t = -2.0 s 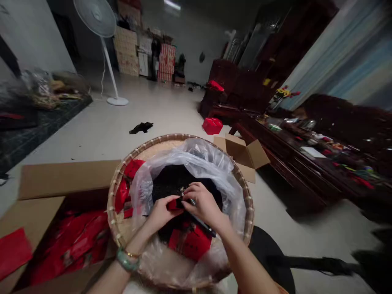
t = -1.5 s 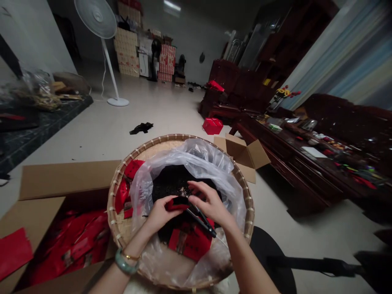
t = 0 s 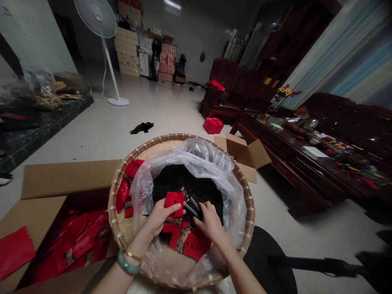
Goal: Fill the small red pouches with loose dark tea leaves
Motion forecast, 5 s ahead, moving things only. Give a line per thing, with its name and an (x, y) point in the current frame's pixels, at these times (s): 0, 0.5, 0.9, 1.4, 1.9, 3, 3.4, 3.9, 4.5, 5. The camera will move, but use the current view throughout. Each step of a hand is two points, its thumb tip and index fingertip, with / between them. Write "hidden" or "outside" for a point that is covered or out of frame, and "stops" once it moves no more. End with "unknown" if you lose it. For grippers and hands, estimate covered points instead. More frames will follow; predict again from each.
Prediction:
small red tea pouch: (174, 211) (177, 209) (179, 217) (179, 213) (178, 212) (179, 212) (174, 206) (179, 215) (186, 206) (186, 204)
black handheld heat sealer: (197, 212) (202, 202) (190, 203) (191, 197) (193, 195) (193, 197) (204, 194) hidden hidden hidden
left hand: (183, 204)/(180, 200) (186, 206)/(185, 202) (190, 212)/(188, 205) (181, 188)/(186, 190) (183, 185)/(185, 189) (189, 206)/(189, 195) (182, 193)/(182, 187) (187, 192)/(183, 201) (190, 214)/(190, 206) (188, 219)/(188, 207)
right hand: (197, 217)/(197, 205) (200, 206)/(198, 196) (189, 206)/(186, 200) (189, 200)/(186, 196) (190, 197)/(188, 196) (189, 201)/(188, 194) (199, 199)/(200, 191) (184, 196)/(188, 203) (190, 195)/(191, 196) (189, 196)/(191, 196)

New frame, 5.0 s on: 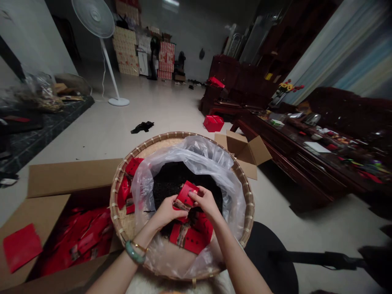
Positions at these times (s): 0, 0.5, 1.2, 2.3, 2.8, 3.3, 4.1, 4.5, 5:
small red tea pouch: (186, 200) (181, 181) hidden hidden hidden hidden hidden hidden hidden
small red tea pouch: hidden hidden (190, 228) (179, 196) (180, 185) (179, 194) (183, 192) (180, 196) (179, 198)
left hand: (188, 215)/(188, 204) (188, 218)/(187, 212) (179, 221)/(180, 221) (180, 190)/(182, 186) (175, 181)/(172, 179) (174, 183)/(171, 179) (178, 191)/(179, 187) (177, 195)/(176, 192) (171, 191)/(173, 190)
right hand: (188, 193)/(190, 192) (194, 179)/(191, 177) (193, 204)/(188, 203) (187, 192)/(187, 180) (190, 188)/(194, 187) (183, 195)/(183, 188) (195, 187)/(193, 177) (191, 189)/(190, 192) (181, 200)/(174, 200)

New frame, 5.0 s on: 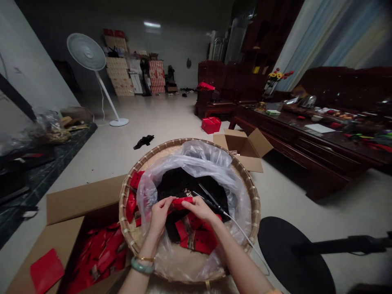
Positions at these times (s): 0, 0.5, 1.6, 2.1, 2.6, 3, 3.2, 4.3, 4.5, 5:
small red tea pouch: (181, 203) (184, 202) (162, 195) (163, 195) (164, 195) (166, 196) (168, 197) (174, 199) stops
left hand: (173, 197)/(176, 197) (181, 209)/(184, 192) (168, 195)/(157, 188) unknown
right hand: (181, 204)/(176, 206) (186, 192)/(176, 197) (169, 200)/(170, 185) (180, 183)/(178, 183) (189, 180)/(186, 181) (192, 180)/(190, 180) (194, 180)/(191, 180) (186, 171)/(171, 179) (180, 177)/(165, 186) (179, 189)/(175, 186)

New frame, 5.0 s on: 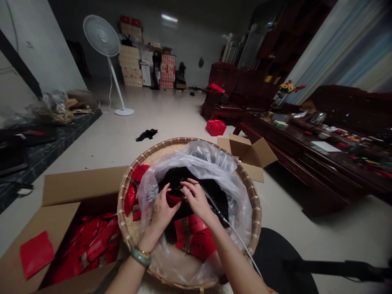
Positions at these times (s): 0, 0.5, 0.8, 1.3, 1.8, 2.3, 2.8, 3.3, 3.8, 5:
small red tea pouch: (174, 198) (175, 199) (175, 200) (174, 200) (181, 204) (182, 209) (181, 209) (180, 206) (181, 207) (180, 216)
black handheld heat sealer: (213, 207) (213, 207) (213, 207) (213, 207) (213, 207) (213, 207) (213, 207) (208, 202) (203, 197) (194, 200)
left hand: (177, 200)/(168, 184) (174, 202)/(170, 183) (172, 206)/(178, 191) (175, 205)/(179, 194) (181, 192)/(182, 193) (185, 196)/(184, 197) (188, 202)/(188, 198) (186, 201)/(184, 198) (190, 204)/(187, 201) (185, 194)/(187, 195)
right hand: (183, 190)/(179, 185) (175, 201)/(175, 198) (174, 206)/(173, 202) (177, 203)/(175, 205) (187, 192)/(186, 192) (186, 195)/(186, 196) (187, 192)/(186, 194) (208, 208)/(210, 196) (203, 203)/(202, 191) (186, 200)/(190, 200)

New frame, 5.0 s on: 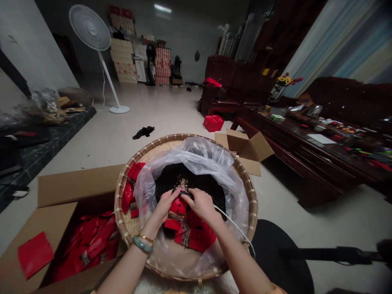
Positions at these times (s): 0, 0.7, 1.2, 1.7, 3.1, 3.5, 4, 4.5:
small red tea pouch: (177, 212) (177, 208) (176, 209) (176, 209) (178, 209) (183, 179) hidden hidden
small red tea pouch: (190, 224) (190, 224) (190, 224) (190, 224) (190, 224) (190, 224) (184, 202) (183, 201)
black handheld heat sealer: (190, 195) (192, 193) (191, 193) (191, 193) hidden (199, 188) stops
left hand: (181, 190)/(184, 191) (182, 185)/(182, 190) (182, 186)/(183, 190) (182, 187)/(182, 190) (184, 189)/(183, 193) (189, 203)/(188, 203) (188, 196)/(187, 196) (186, 192)/(183, 192)
right hand: (183, 196)/(187, 196) (182, 190)/(187, 192) (182, 191)/(186, 194) (182, 192)/(186, 195) (183, 192)/(184, 196) (196, 174)/(195, 172) (192, 191)/(189, 180) (191, 192)/(189, 178)

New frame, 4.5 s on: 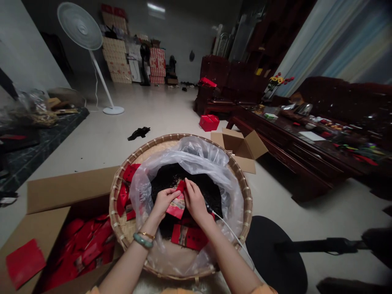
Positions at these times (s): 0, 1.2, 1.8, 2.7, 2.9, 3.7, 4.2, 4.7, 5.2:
small red tea pouch: (178, 201) (180, 202) (183, 194) (179, 192) (175, 188) (168, 185) (163, 183) (164, 183) (171, 187)
black handheld heat sealer: (210, 209) (210, 209) (210, 209) (210, 209) (195, 194) (208, 194) stops
handful of dark tea leaves: hidden hidden hidden hidden hidden hidden hidden (180, 193) (192, 191)
left hand: (181, 192)/(179, 192) (183, 194)/(182, 193) (174, 185)/(178, 185) (177, 197)/(178, 182) (176, 193)/(173, 180) (171, 188)/(164, 177) (168, 186)/(160, 176) (168, 187)/(160, 177) (174, 192)/(168, 180)
right hand: (186, 192)/(184, 178) (187, 190)/(189, 195) (184, 194)/(178, 191) (197, 181)/(187, 186) (194, 196)/(195, 183) (162, 222)/(168, 195) (170, 203)/(169, 192) (176, 193)/(175, 189) (198, 182)/(193, 182)

